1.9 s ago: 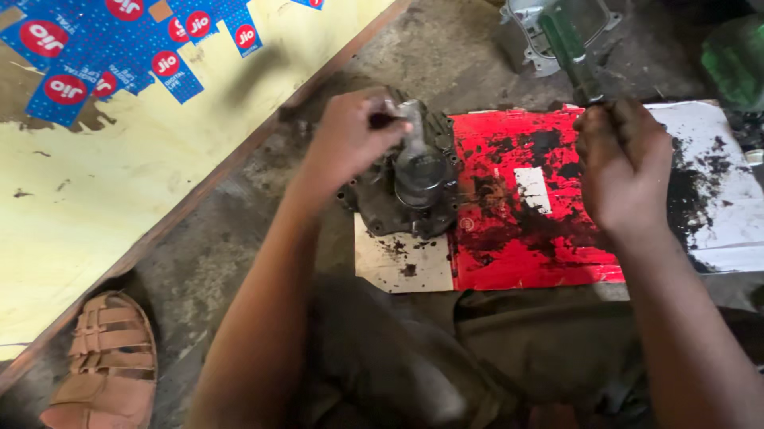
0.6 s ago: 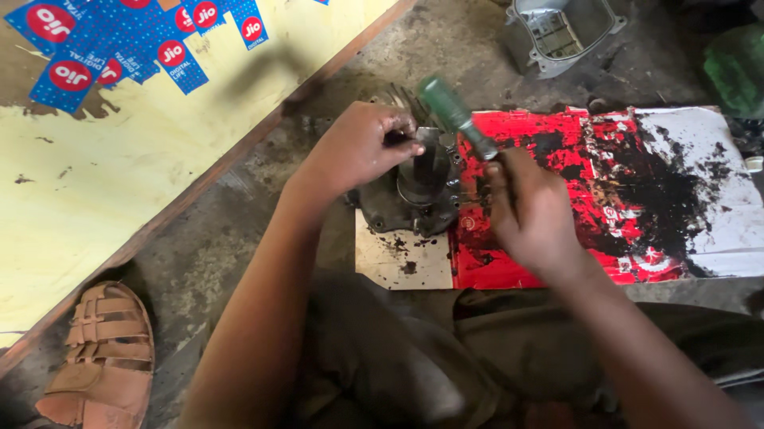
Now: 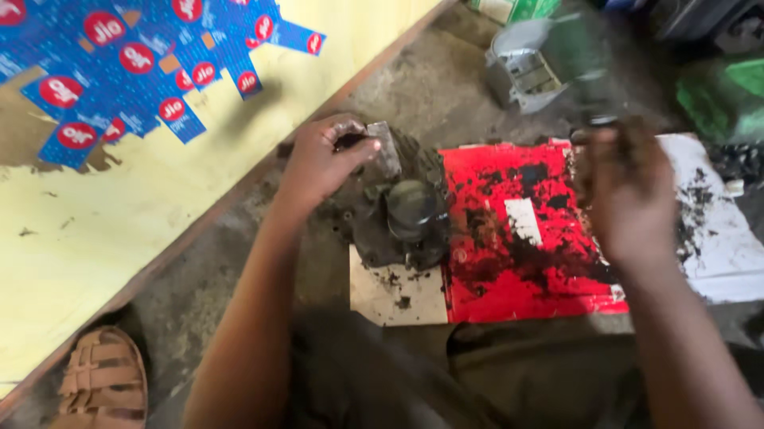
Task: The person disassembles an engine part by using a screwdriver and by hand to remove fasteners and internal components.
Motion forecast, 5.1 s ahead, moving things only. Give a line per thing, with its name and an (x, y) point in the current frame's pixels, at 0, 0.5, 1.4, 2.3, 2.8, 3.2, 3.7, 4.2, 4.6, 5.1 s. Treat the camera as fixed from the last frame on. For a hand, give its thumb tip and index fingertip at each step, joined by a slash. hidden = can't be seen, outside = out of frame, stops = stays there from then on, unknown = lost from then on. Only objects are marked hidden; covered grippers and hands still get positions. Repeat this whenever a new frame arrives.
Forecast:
green-handled screwdriver: (597, 107) (640, 88) (514, 129) (387, 74) (390, 140) (383, 101) (373, 129) (371, 131) stops
flat metal scraper blade: (384, 149) (373, 123) (355, 137) (350, 152) stops
left hand: (376, 147)/(366, 140) (367, 116)/(357, 113) (354, 140)/(344, 128) (348, 147)/(342, 144) (346, 148)/(346, 145) (350, 147)/(345, 146) (349, 147)/(344, 144) (341, 146)/(342, 150) (344, 149)/(345, 145) (343, 158)/(344, 157)
right hand: (598, 137)/(589, 146) (648, 113)/(632, 115) (534, 150)/(522, 162) (407, 95)/(411, 96) (400, 132)/(407, 131) (398, 137)/(401, 130) (385, 128)/(394, 127) (388, 133)/(397, 135) (378, 140)/(390, 146) (376, 122)/(390, 132)

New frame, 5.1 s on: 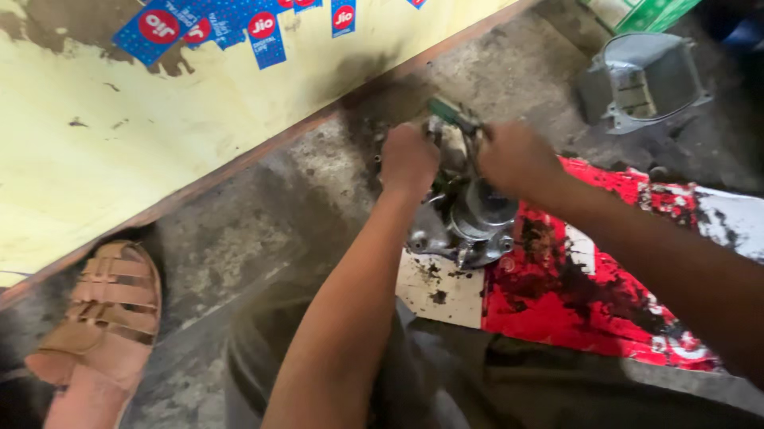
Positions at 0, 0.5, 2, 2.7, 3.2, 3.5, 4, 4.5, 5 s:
green-handled screwdriver: (466, 124) (466, 122) (483, 86) (726, 73) (756, 61) outside (656, 102) (608, 120) (533, 148)
flat metal scraper blade: (434, 135) (435, 134) (437, 126) (441, 102) (433, 125) (442, 143) (449, 154) (448, 148) (448, 147)
left hand: (425, 143)/(425, 141) (431, 134)/(430, 136) (430, 125)/(428, 120) (432, 96)/(427, 104) (430, 121)/(425, 109) (437, 151)/(438, 143) (435, 175)/(446, 154) (440, 152)/(447, 140) (436, 156)/(448, 144)
right hand: (484, 114)/(491, 128) (481, 116)/(490, 120) (497, 89)/(500, 107) (737, 113)/(706, 144) outside outside (634, 132)/(630, 103) (590, 133)/(590, 114) (544, 167)/(542, 140)

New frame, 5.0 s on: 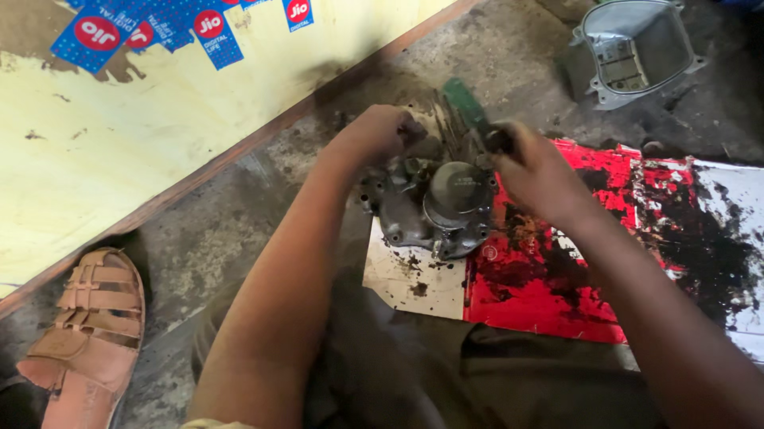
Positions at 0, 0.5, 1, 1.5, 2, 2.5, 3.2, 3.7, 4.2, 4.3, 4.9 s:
green-handled screwdriver: (486, 129) (487, 82) (438, 145) (462, 170) (507, 181) (518, 177) (495, 147) (387, 78) (401, 48) (385, 81) (387, 73)
flat metal scraper blade: (412, 133) hidden hidden hidden (416, 103) (396, 115) (370, 102) (374, 98) (375, 105) stops
left hand: (399, 144)/(412, 131) (403, 139)/(414, 128) (408, 163)/(410, 151) (402, 149)/(401, 139) (416, 102)/(411, 86) (402, 131)/(390, 113) (361, 90)/(353, 82) (365, 94)/(364, 93) (368, 97)/(366, 96) (366, 93)/(367, 94) (363, 96)/(367, 88)
right hand: (498, 148)/(495, 121) (492, 129)/(501, 114) (451, 161)/(456, 152) (496, 216)/(489, 187) (542, 212)/(532, 188) (562, 206)/(541, 180) (528, 179)/(520, 147) (408, 98)/(410, 94) (415, 83)/(428, 94) (404, 97)/(414, 101) (404, 91)/(418, 93)

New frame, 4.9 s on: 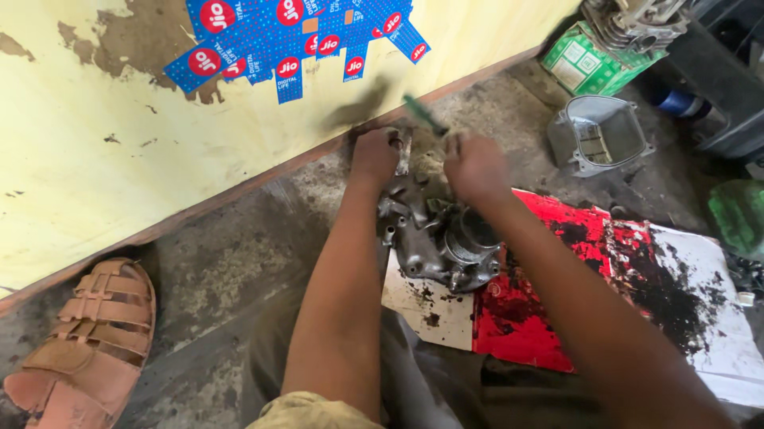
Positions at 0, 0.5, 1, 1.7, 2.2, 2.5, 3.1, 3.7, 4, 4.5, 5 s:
green-handled screwdriver: (434, 125) (433, 110) (427, 98) (424, 127) (427, 111) (425, 100) (462, 130) (566, 156) (544, 159) (447, 117) (429, 133)
right hand: (449, 142)/(457, 144) (445, 130)/(453, 138) (437, 120)/(445, 127) (434, 137)/(445, 143) (439, 117)/(446, 128) (439, 112)/(448, 122) (489, 139)/(487, 143) (582, 181)/(573, 194) (561, 183)/(555, 193) (464, 132)/(461, 140) (435, 151)/(444, 152)

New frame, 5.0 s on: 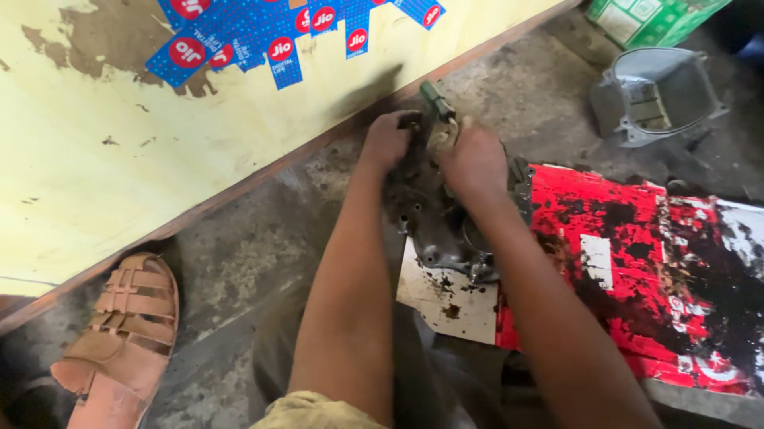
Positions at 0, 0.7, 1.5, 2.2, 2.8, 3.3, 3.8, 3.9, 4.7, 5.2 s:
green-handled screwdriver: (445, 112) (457, 99) (446, 107) (461, 104) (454, 105) (454, 103) (484, 87) (497, 80) (452, 97) (480, 90)
right hand: (453, 132)/(464, 132) (468, 120)/(467, 127) (454, 131)/(462, 133) (474, 126)/(470, 130) (467, 123)/(462, 134) (462, 125)/(460, 135) (491, 114)/(486, 123) (499, 110)/(491, 122) (462, 126)/(460, 134) (467, 136)/(473, 135)

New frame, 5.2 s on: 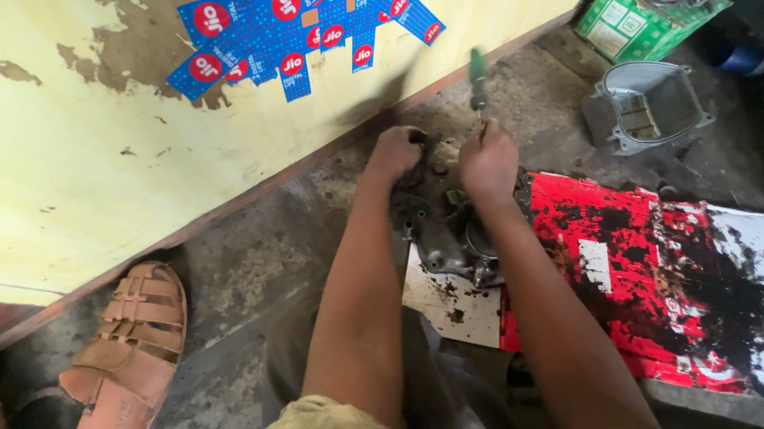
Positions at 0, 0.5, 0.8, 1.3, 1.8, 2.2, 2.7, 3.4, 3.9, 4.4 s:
green-handled screwdriver: (479, 100) (481, 110) (482, 93) (432, 120) (427, 130) (487, 100) (526, 112) (420, 110) (308, 117) (333, 133)
flat metal scraper blade: (423, 155) (421, 132) (418, 145) (419, 149) (415, 153) (399, 136) (384, 156) (373, 168) (371, 168) (366, 179)
left hand: (419, 145)/(423, 135) (416, 128)/(419, 116) (414, 138)/(418, 122) (412, 141)/(420, 129) (406, 150)/(413, 141) (391, 128)/(388, 128) (371, 141)/(366, 140) (367, 167)/(365, 176) (377, 173)/(379, 179) (375, 179)/(373, 186)
right hand: (467, 143)/(473, 142) (490, 132)/(481, 143) (485, 121)/(481, 131) (452, 143)/(462, 143) (449, 149)/(459, 148) (509, 124)/(496, 130) (496, 126)/(483, 138) (428, 129)/(434, 141) (348, 128)/(357, 123) (359, 132)/(370, 128)

